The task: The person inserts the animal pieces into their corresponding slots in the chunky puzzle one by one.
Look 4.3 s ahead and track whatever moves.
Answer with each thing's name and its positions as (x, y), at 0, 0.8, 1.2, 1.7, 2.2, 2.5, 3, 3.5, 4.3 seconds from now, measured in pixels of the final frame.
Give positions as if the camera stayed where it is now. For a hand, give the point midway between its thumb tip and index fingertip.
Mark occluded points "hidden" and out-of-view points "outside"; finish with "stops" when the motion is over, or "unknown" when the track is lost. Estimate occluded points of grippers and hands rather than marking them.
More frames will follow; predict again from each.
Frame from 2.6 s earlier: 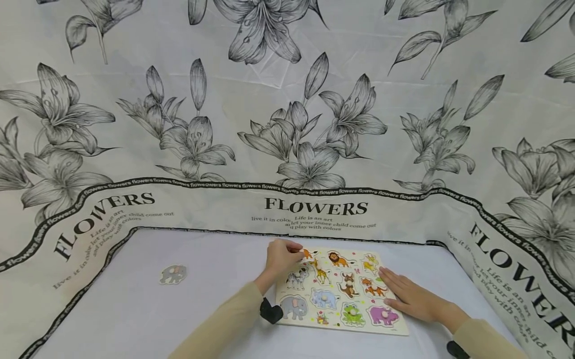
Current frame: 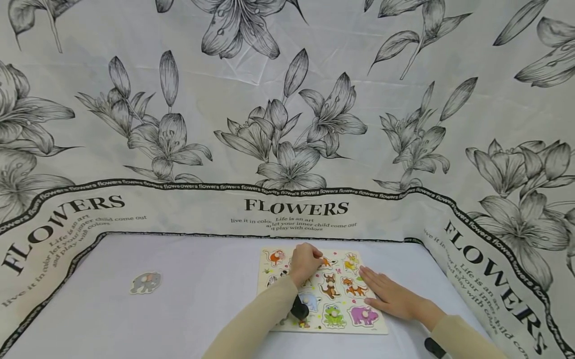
left hand: (332, 257) (329, 258) (330, 259) (330, 259) (316, 257) (303, 259) (281, 261) (247, 256) (189, 258)

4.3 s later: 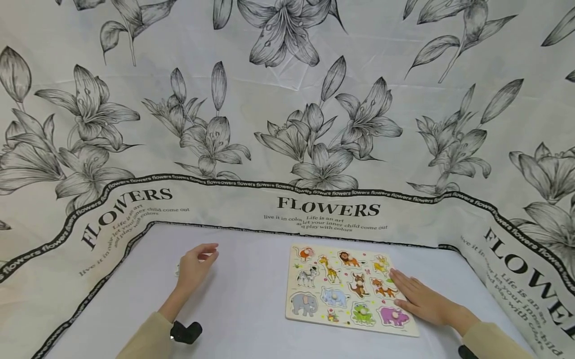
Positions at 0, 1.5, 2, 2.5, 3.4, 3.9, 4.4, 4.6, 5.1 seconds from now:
gray elephant puzzle piece: hidden (188, 267) (189, 267) (190, 268) (190, 268) (193, 268) (206, 270) (213, 270) (232, 274)
left hand: (227, 248) (198, 262) (198, 263) (199, 263) (197, 265) (200, 266) (213, 266) (220, 268) (239, 270)

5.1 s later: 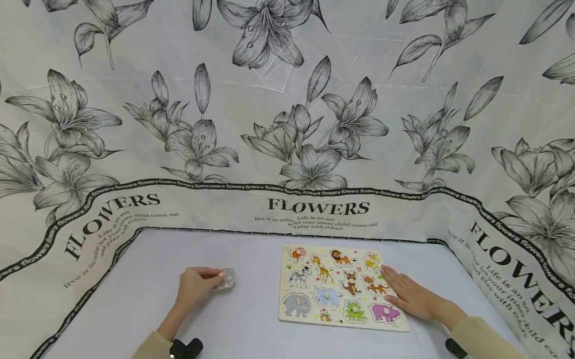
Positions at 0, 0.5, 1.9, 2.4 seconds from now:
gray elephant puzzle piece: (224, 278) (243, 282) (285, 296) hidden
left hand: (231, 274) (251, 278) (292, 292) unknown

